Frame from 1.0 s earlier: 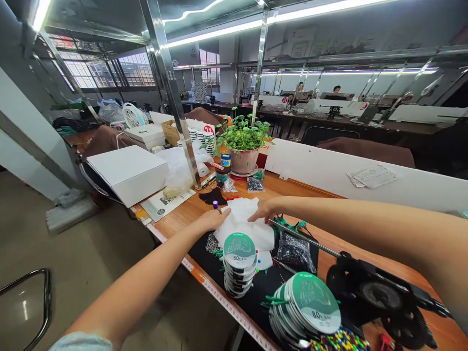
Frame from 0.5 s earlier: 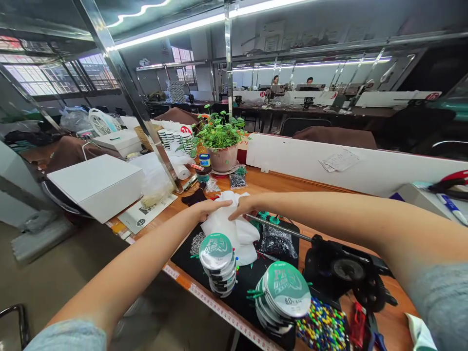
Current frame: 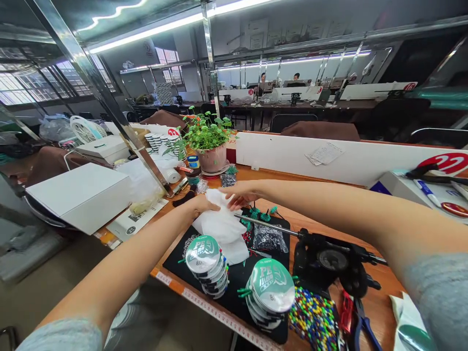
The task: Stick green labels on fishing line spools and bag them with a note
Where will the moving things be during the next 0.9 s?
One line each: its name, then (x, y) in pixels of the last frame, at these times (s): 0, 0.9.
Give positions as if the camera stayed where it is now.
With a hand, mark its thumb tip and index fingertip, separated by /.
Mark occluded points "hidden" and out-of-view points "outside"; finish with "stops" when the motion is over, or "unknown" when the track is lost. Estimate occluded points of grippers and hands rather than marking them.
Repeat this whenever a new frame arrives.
bunch of white backing sheets: (222, 222) (180, 199)
single white backing sheet: (235, 250) (221, 232)
left hand: (223, 211)/(221, 204) (176, 193)/(180, 187)
right hand: (217, 190)/(226, 201) (222, 222)/(221, 214)

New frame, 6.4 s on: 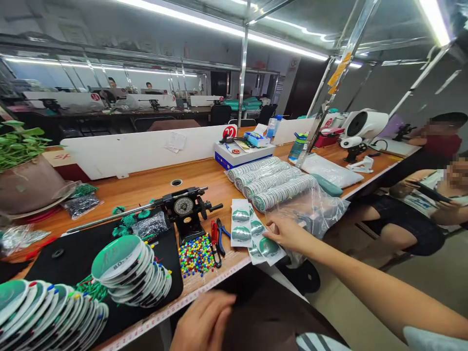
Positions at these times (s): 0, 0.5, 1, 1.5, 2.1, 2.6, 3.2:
green label sheets: (253, 234) (253, 229) (252, 233) (253, 233) (260, 226) (270, 222) (277, 209)
left hand: (229, 313)/(236, 305) (262, 231)/(252, 231) (248, 231)/(239, 229) (247, 230)/(241, 230) (239, 224)/(240, 223) (248, 195)/(259, 194) (285, 182)/(271, 190)
right hand: (264, 233)/(267, 230) (259, 227)/(257, 222) (253, 222)/(254, 225) (249, 222)/(250, 219) (256, 216)/(254, 216) (269, 208)/(263, 219) (283, 214)/(275, 223)

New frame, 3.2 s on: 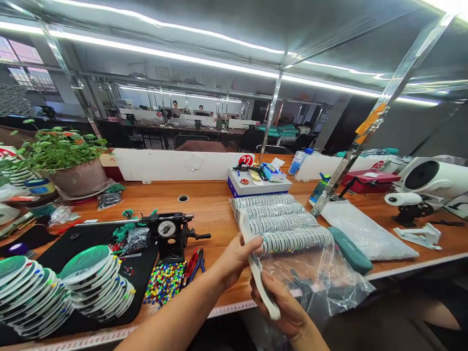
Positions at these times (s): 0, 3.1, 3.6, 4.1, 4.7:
green label sheets: (257, 265) (254, 180) (255, 181) (260, 179) (260, 179)
tall stack of green-labelled spools: (97, 283) (97, 283) (97, 283) (97, 283) (108, 319)
small black hand tool: (244, 169) hidden (241, 170) (250, 176) (249, 168)
right hand: (261, 275)/(254, 280) (250, 169)/(250, 169) (249, 174)/(249, 170) (249, 181)/(249, 176) (106, 337)/(127, 280)

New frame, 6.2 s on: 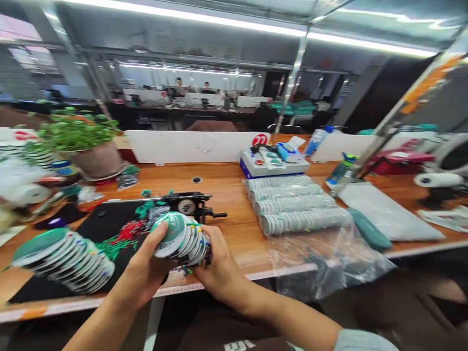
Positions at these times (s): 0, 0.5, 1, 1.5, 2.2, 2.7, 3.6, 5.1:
tall stack of green-labelled spools: (182, 240) (285, 264) (389, 332) (396, 314) (350, 224) (346, 221) (345, 221) hidden
clear plastic bag of spools: (307, 222) (307, 222) (307, 213) (309, 210) (304, 211) (298, 213) (291, 211) (280, 215)
left hand: (170, 221)/(189, 221) (289, 260)/(281, 250) (329, 293)/(319, 283) (338, 262)/(336, 266) (340, 288)/(336, 296) (314, 287)/(316, 291) (338, 255)/(344, 247) (181, 280)/(187, 271)
right hand: (194, 265)/(196, 230) (301, 262)/(264, 241) outside/(364, 301) outside/(371, 276) (333, 224)/(359, 219) (328, 224)/(363, 224) (333, 225)/(360, 228) (241, 295)/(234, 280)

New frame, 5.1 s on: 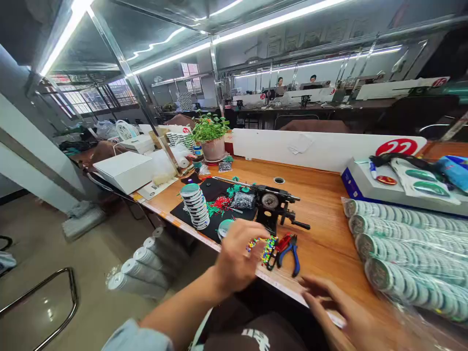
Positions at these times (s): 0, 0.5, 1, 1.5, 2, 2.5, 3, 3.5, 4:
tall stack of green-labelled spools: (195, 205) (195, 205) (193, 205) (212, 211) outside hidden outside outside outside
clear plastic bag of spools: (413, 263) (413, 263) (413, 263) (413, 263) (413, 263) (440, 265) (462, 270) outside (456, 274)
left hand: (264, 243)/(269, 240) (168, 189)/(183, 193) (187, 188)/(197, 193) (205, 199)/(222, 200) outside/(381, 348) outside outside outside outside
right hand: (306, 301)/(300, 282) (197, 223)/(210, 195) (194, 220)/(204, 194) (215, 234)/(226, 195) outside/(352, 325) unknown

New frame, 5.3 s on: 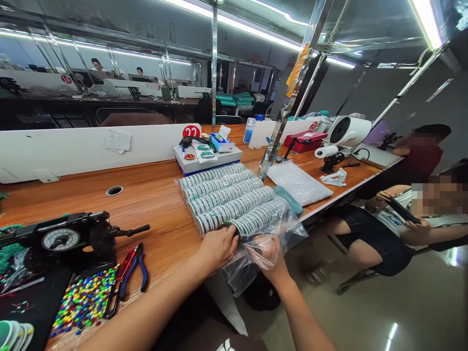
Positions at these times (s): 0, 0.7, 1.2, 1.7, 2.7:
short stack of green-labelled spools: (15, 336) (15, 336) (15, 336) (15, 336) outside
clear plastic bag of spools: (238, 213) (239, 212) (246, 214) (223, 218) (223, 218)
left hand: (237, 237)/(232, 237) (229, 232)/(232, 220) (229, 268)/(232, 268) unknown
right hand: (248, 244)/(253, 248) (247, 241)/(252, 247) (254, 274)/(263, 274) outside outside

